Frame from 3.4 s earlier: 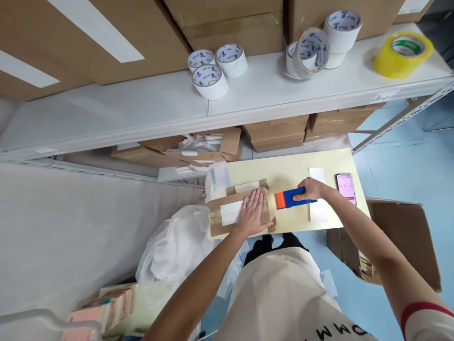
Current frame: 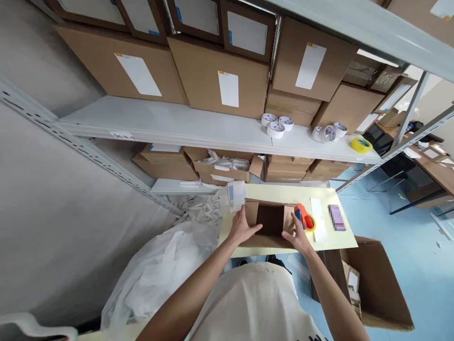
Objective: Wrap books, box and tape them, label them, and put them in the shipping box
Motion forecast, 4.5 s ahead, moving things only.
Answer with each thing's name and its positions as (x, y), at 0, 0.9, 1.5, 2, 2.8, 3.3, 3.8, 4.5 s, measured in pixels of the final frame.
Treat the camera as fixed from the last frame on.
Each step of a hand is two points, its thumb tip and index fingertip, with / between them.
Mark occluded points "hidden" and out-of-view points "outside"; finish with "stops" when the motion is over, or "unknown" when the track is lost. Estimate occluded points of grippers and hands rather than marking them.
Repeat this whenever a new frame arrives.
small cardboard box with white labels: (269, 224) (270, 221) (267, 222) (275, 220) stops
white wrapped book package: (236, 194) (236, 194) (236, 194) (236, 194) (236, 194) hidden hidden (223, 199)
left hand: (258, 225)/(243, 205) (251, 223)/(241, 223) (252, 240)/(243, 213) (258, 240)/(248, 212) (237, 208)/(221, 208) unknown
right hand: (282, 232)/(291, 213) (291, 231)/(298, 221) (285, 226)/(289, 208) (269, 227)/(272, 202) (252, 251)/(244, 223) stops

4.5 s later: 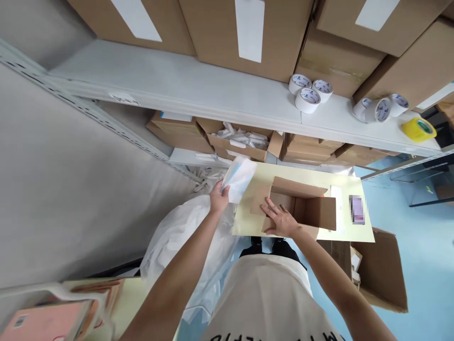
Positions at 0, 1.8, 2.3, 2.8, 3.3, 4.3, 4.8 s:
small cardboard box with white labels: (294, 208) (296, 207) (294, 204) (295, 197) (294, 202) (293, 201) (301, 206)
blue and orange tape dispenser: (327, 206) (327, 206) (327, 206) (327, 206) (327, 206) (325, 199) (320, 197)
white wrapped book package: (238, 179) (297, 206) (297, 206) hidden hidden hidden hidden
right hand: (266, 233)/(261, 206) (327, 215)/(331, 200) (316, 224)/(308, 211) (315, 189)/(321, 174) (313, 198)/(306, 197) (331, 203)/(328, 201) (322, 185)/(326, 195)

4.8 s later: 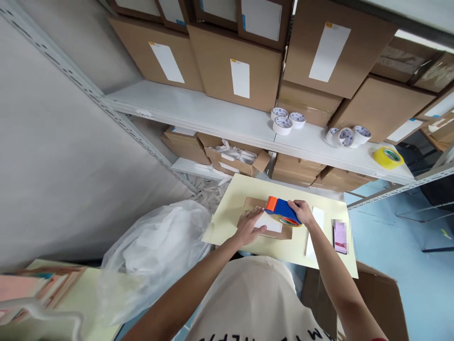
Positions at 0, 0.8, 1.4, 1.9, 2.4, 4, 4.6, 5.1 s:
small cardboard box with white labels: (267, 220) (262, 220) (265, 218) (268, 219) (264, 220) (244, 218) (246, 219) (247, 224)
blue and orange tape dispenser: (284, 211) (277, 215) (273, 213) (277, 212) (302, 220) (297, 216) (297, 232) (296, 234)
left hand: (266, 227)/(266, 212) (243, 203)/(242, 209) (243, 209)/(238, 202) (256, 235)/(260, 200) (251, 234)/(257, 202) (273, 240)/(276, 225) (228, 217)/(217, 208) unknown
right hand: (286, 199)/(292, 211) (283, 204)/(290, 215) (277, 205)/(283, 214) (276, 205)/(283, 214) (303, 212)/(310, 223) (296, 218)/(303, 222) (292, 242)/(293, 234) unknown

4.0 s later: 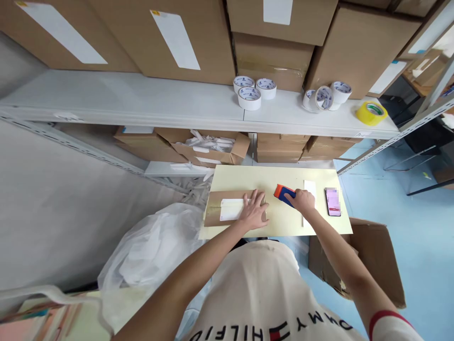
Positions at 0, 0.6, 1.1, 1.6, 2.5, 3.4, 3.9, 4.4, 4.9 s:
small cardboard box with white labels: (234, 208) (237, 208) (239, 213) (241, 217) (238, 201) (244, 201) stops
blue and orange tape dispenser: (287, 195) (291, 209) (291, 211) (291, 211) (291, 211) (292, 209) (295, 208) (277, 230) (270, 229)
left hand: (268, 221)/(269, 207) (216, 211)/(203, 204) unknown
right hand: (287, 196)/(295, 198) (288, 218)/(288, 210) unknown

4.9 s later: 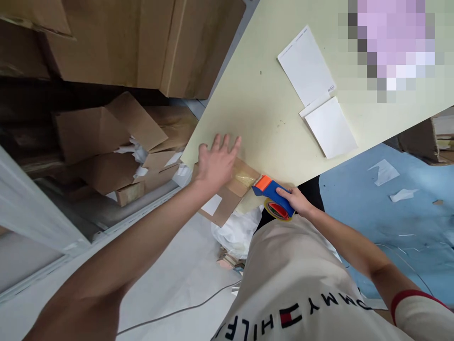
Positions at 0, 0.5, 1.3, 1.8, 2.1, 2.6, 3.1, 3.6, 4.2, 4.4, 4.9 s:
small cardboard box with white labels: (223, 189) (217, 190) (197, 181) (204, 180) (213, 180) (200, 188) (206, 190) (201, 190) (202, 191) (199, 188) (191, 195)
blue and orange tape dispenser: (274, 197) (266, 189) (232, 138) (280, 200) (268, 166) (261, 149) (278, 183) (243, 144) (282, 202) (275, 194) (243, 140)
left hand: (242, 169)/(244, 146) (227, 192)/(233, 166) (189, 151)/(170, 131) (193, 152)/(166, 134) (189, 176)/(170, 172) (207, 167)/(188, 147) (200, 171)/(182, 157) (208, 169)/(179, 149) (209, 171)/(178, 151) (199, 167)/(168, 150) (217, 185)/(185, 168)
right hand: (274, 189)/(273, 199) (266, 174)/(262, 182) (238, 152)/(224, 120) (292, 210)/(277, 183) (274, 181)/(262, 150) (269, 161)/(252, 136) (281, 191)/(273, 164) (241, 155)/(227, 133) (291, 211)/(280, 185) (279, 204)/(277, 177) (239, 148)/(225, 130)

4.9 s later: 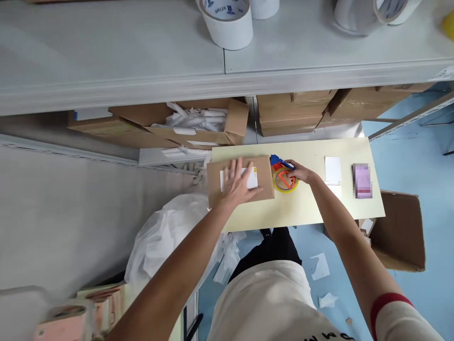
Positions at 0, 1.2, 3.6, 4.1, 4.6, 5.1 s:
small cardboard box with white labels: (240, 181) (230, 199) (241, 178) (263, 195) stops
blue and orange tape dispenser: (284, 174) (283, 223) (327, 13) stops
left hand: (259, 187)/(247, 163) (257, 231)/(252, 216) unknown
right hand: (288, 176)/(282, 163) (289, 239)/(298, 209) (268, 209)/(271, 185) (282, 206)/(295, 185) (275, 209)/(289, 182) (315, 209)/(318, 187)

